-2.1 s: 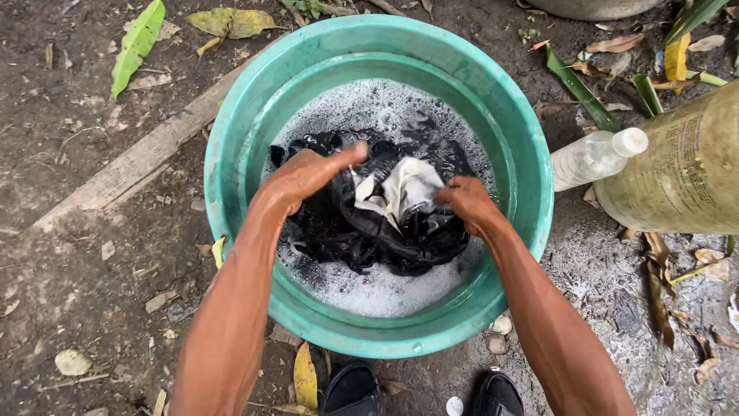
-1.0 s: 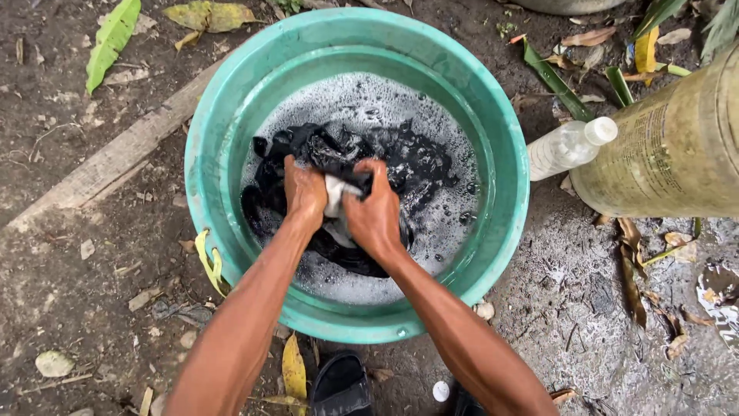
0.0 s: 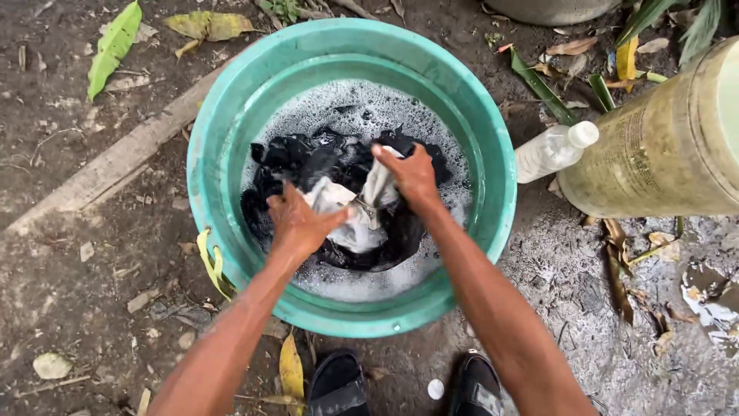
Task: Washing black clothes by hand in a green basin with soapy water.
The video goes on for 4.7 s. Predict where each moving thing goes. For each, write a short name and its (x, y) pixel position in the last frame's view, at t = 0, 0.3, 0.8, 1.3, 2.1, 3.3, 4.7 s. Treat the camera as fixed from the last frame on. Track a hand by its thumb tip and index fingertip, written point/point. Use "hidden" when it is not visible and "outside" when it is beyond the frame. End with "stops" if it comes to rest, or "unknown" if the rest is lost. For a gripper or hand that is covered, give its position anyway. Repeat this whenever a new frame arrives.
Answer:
black garment with white pocket lining: (352, 208) (369, 224) (383, 206) (370, 216) (372, 214) (374, 207) (370, 197)
left hand: (339, 210)/(287, 185) (344, 227)/(331, 230) (383, 209)/(360, 201) (345, 201)/(358, 206) (369, 213)/(369, 207) (385, 221)/(372, 200) (356, 210)/(365, 212)
right hand: (374, 151)/(391, 148) (407, 199)/(413, 188) (394, 188)/(409, 181) (368, 222)/(374, 201) (382, 196)/(398, 179) (376, 191)/(388, 175) (393, 217)/(407, 191)

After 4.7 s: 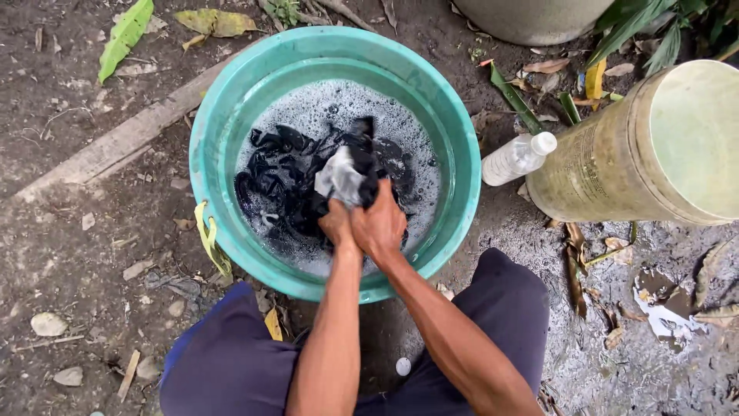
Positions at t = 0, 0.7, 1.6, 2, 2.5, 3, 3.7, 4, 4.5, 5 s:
black garment with white pocket lining: (349, 185) (364, 190) (337, 192) (365, 202) (341, 188) (338, 189) (341, 190) (345, 190) (375, 196) (383, 193)
left hand: (336, 197)/(345, 201) (340, 201)/(336, 228) (344, 207)/(353, 203) (344, 209)/(357, 202) (351, 208)/(359, 210) (346, 206)/(358, 203) (349, 214)/(356, 211) (348, 210)/(355, 208) (344, 208)/(346, 208) (336, 204)/(334, 194)
right hand: (367, 201)/(381, 179) (398, 158)/(394, 163) (337, 216)/(350, 213) (412, 170)/(404, 171) (347, 182)/(363, 184) (337, 208)/(350, 203) (337, 214)/(350, 209) (351, 201)/(366, 202) (432, 157)/(426, 161) (424, 159)/(425, 155)

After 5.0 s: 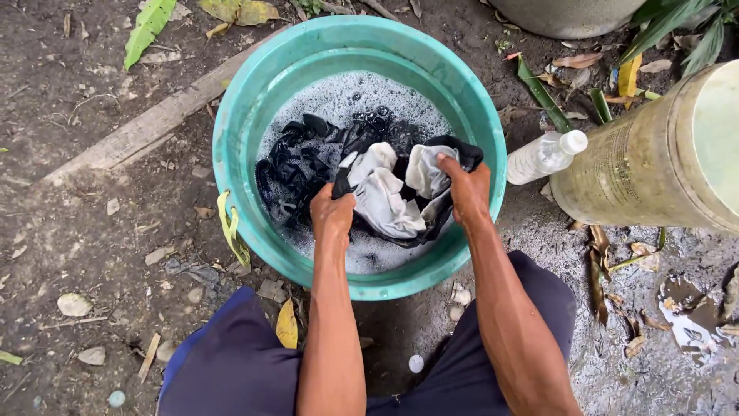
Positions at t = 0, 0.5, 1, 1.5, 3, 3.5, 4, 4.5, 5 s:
black garment with white pocket lining: (398, 191) (439, 131) (411, 123) (426, 101) (361, 139) (376, 144) (344, 157) (342, 159) (349, 157)
left hand: (351, 200)/(349, 190) (360, 102)/(341, 37) (402, 100)/(392, 89) (407, 67)/(415, 81) (369, 152)/(376, 148) (344, 117)/(368, 102) (347, 162)/(358, 163) (360, 177)/(373, 179) (338, 168)/(355, 159)
right hand: (442, 157)/(443, 153) (521, 49)/(517, 67) (424, 71)/(425, 37) (384, 167)/(394, 141) (393, 107)/(383, 108) (389, 164)/(390, 145) (363, 171)/(376, 147) (380, 142)/(388, 156) (325, 195)/(350, 160)

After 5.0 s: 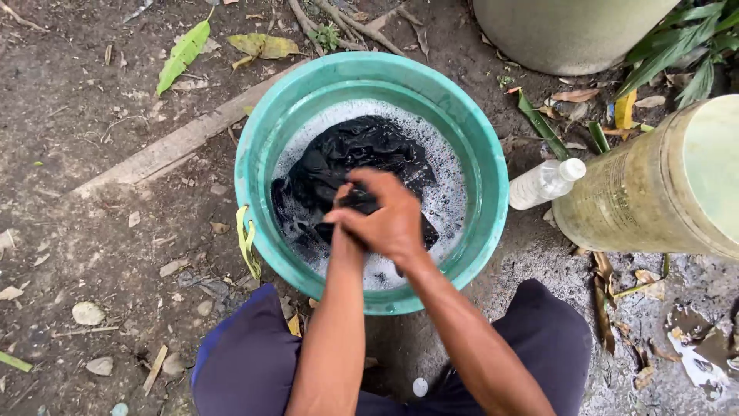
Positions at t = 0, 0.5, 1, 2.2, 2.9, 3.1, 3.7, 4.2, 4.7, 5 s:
black garment with white pocket lining: (358, 173) (362, 176) (362, 172) (366, 179) (377, 169) (386, 183) (388, 176) (389, 178) (378, 175) (369, 168)
left hand: (347, 184)/(364, 176) (360, 193)/(383, 192) (352, 188)/(377, 195) (322, 173)/(347, 162) (379, 190)/(392, 186) (367, 189)/(385, 188) (382, 194)/(397, 191) (341, 174)/(367, 166) (344, 151)/(382, 137) (312, 149)/(335, 126)
right hand: (336, 206)/(360, 174) (354, 208)/(371, 205) (344, 229)/(355, 217) (403, 240)/(407, 223) (373, 177)/(387, 179) (363, 227)/(379, 227) (389, 166)/(405, 177) (432, 142)/(438, 169) (388, 226)/(417, 159) (408, 217)/(407, 186)

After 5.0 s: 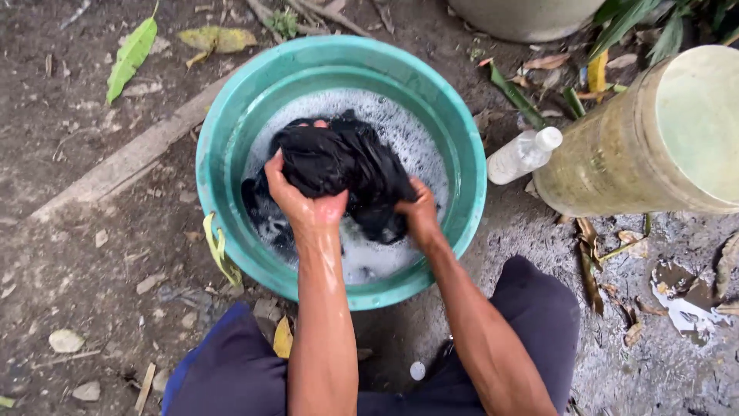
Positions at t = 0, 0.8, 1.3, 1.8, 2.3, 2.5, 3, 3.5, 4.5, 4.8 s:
black garment with white pocket lining: (341, 168) (336, 183) (340, 181) (340, 188) (344, 187) (334, 184) (335, 184) (331, 180) (346, 184) (333, 181)
left hand: (278, 152)/(300, 128) (354, 196)/(369, 192) (335, 203)/(348, 198) (347, 169)/(361, 161) (317, 184)/(335, 190) (327, 191)/(346, 198) (374, 189)/(377, 182) (383, 182)/(399, 179) (352, 187)/(365, 177) (356, 189)/(372, 174)
right hand: (386, 213)/(383, 182) (364, 179)/(374, 182) (413, 139)/(417, 158) (389, 235)/(400, 200) (447, 203)/(416, 167) (367, 206)/(380, 197) (411, 157)/(420, 166) (362, 212)/(379, 213) (431, 170)/(430, 165) (388, 217)/(391, 201)

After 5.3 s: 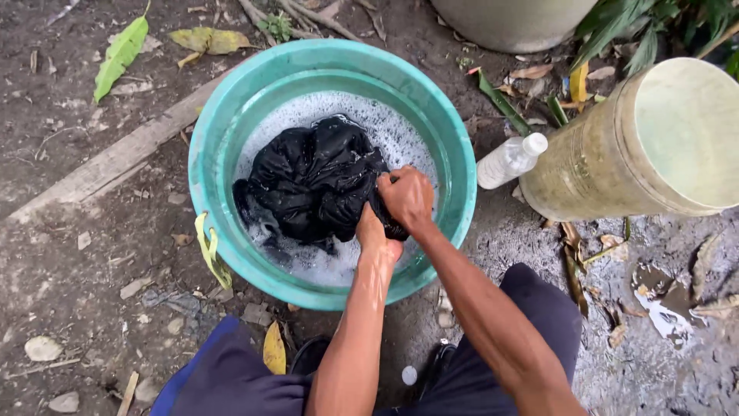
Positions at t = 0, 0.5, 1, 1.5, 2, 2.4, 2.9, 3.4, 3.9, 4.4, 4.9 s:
black garment with white pocket lining: (326, 183) (336, 181) (328, 177) (335, 178) (324, 180) (325, 181) (332, 174) (387, 121) (378, 129) (391, 116) (382, 106)
left hand: (367, 193)/(376, 189) (376, 204)/(391, 203) (366, 193)/(380, 187) (351, 189)/(363, 186) (349, 191)/(361, 203) (409, 229)/(390, 226) (349, 228)/(335, 223) (365, 157)/(322, 92) (360, 58)/(343, 58) (382, 140)/(354, 80) (395, 100)/(379, 79)
right hand: (383, 176)/(390, 183) (408, 151)/(412, 169) (378, 176)/(382, 180) (401, 163)/(403, 175) (368, 199)/(371, 204) (349, 202)/(365, 190) (374, 206)/(379, 199) (409, 91)/(412, 77) (436, 152)/(450, 93) (427, 50)/(416, 30) (387, 6)/outside

